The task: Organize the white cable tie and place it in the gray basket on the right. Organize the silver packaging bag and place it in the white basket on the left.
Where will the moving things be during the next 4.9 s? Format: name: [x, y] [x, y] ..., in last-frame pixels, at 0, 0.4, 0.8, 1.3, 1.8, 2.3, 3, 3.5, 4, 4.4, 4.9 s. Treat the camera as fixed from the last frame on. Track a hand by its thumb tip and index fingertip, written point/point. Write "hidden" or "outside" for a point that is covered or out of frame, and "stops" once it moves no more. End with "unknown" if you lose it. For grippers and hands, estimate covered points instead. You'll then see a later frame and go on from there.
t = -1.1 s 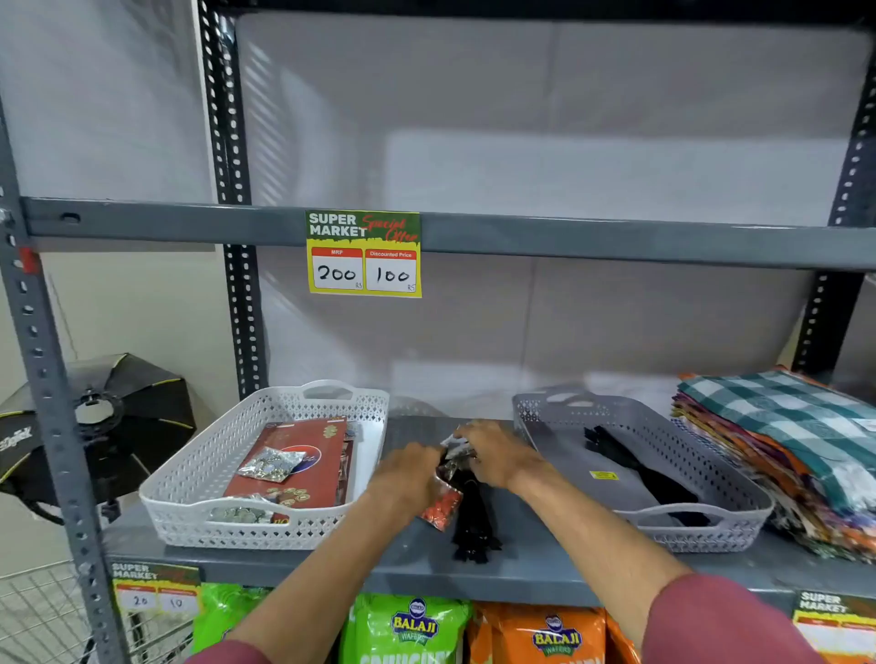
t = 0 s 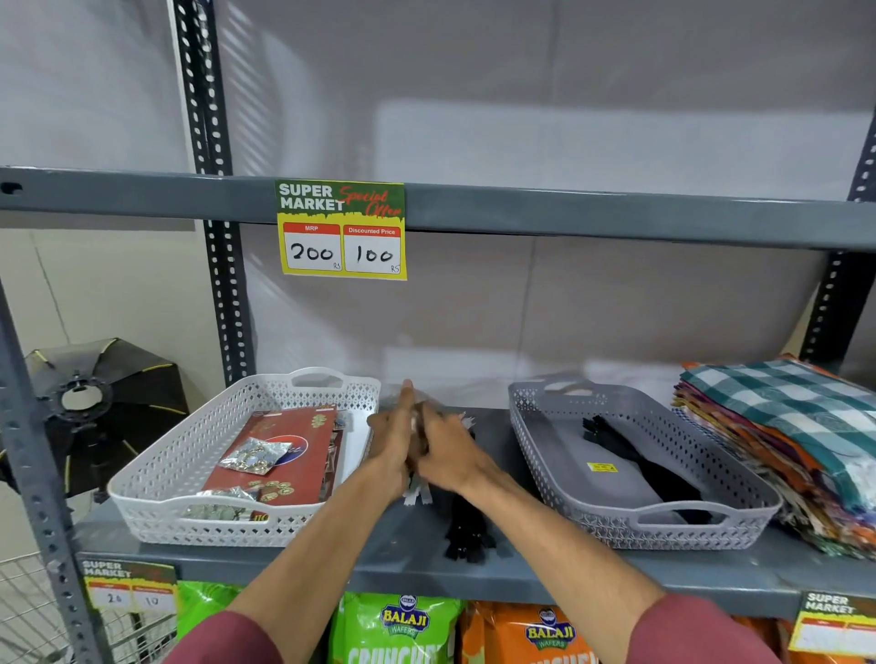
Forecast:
white cable tie bundle: [419, 489] [409, 471] [454, 473] [469, 479] [467, 487] stops
black cable tie bundle: [468, 523] [468, 523] [481, 513] [507, 515] [504, 524] stops
small silver packet of metal pieces: hidden hidden hidden hidden hidden hidden [387, 388] [294, 397] [277, 417] stops
small silver packet: hidden hidden hidden hidden [414, 481] [419, 491] [426, 424] [343, 399] [315, 420] [300, 421] [314, 420]
left hand: [410, 394]/[419, 411] [391, 382]/[384, 379] [419, 417]/[413, 408] [418, 426]/[413, 404] [404, 444]/[410, 421] [410, 467]/[409, 454] [382, 388]/[381, 407] [285, 393]/[289, 400] [264, 415]/[270, 406] [270, 421]/[274, 401] [269, 392]/[267, 383]
right hand: [414, 449]/[405, 427] [402, 463]/[402, 433] [445, 460]/[475, 471] [487, 427]/[489, 429] [467, 442]/[460, 448] [417, 499]/[436, 484] [430, 413]/[431, 417] [360, 390]/[356, 391] [333, 413]/[328, 394] [319, 434]/[310, 432] [405, 395]/[403, 389]

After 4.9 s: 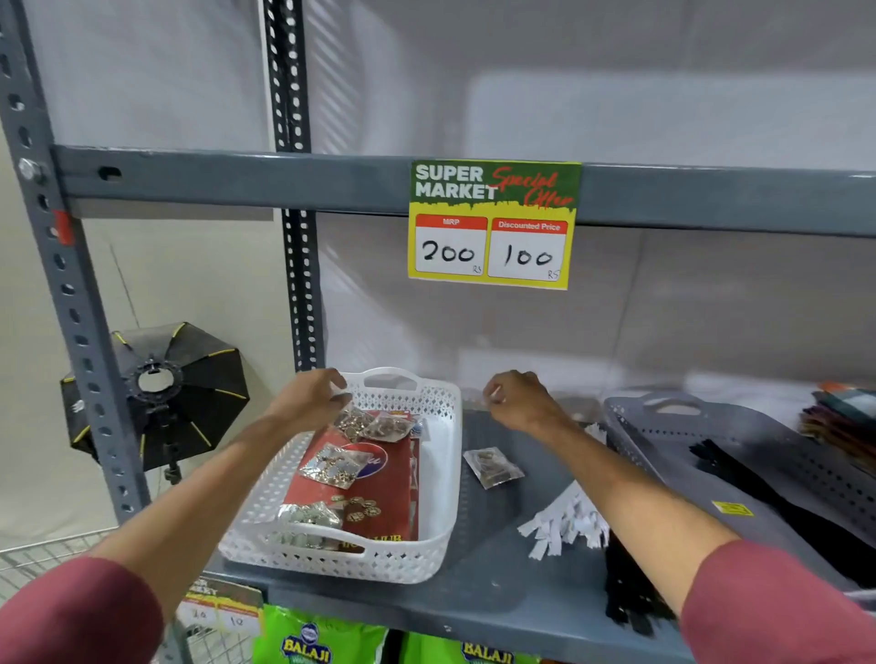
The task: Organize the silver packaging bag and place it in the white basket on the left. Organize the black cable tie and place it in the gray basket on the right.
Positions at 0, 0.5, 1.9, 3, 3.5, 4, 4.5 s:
white cable tie bundle: [572, 511] [572, 511] [580, 522] [664, 475] [788, 501] [774, 554] [821, 571]
black cable tie bundle: [632, 575] [632, 575] [624, 563] [731, 464] [796, 521] [801, 541] [829, 559]
silver packet with orange contents: [493, 467] [501, 432] [369, 480] [379, 478] stops
left hand: [347, 395]/[344, 385] [411, 399]/[418, 402] [375, 448]/[378, 450] [585, 394]/[570, 403] [723, 456]/[720, 450] [704, 506]/[678, 479] [743, 497]/[729, 501]
right hand: [493, 406]/[488, 399] [499, 432]/[504, 419] [583, 494]/[588, 483] [670, 409]/[657, 388] [731, 469]/[718, 465] [760, 477]/[743, 480] [755, 479]/[746, 489]

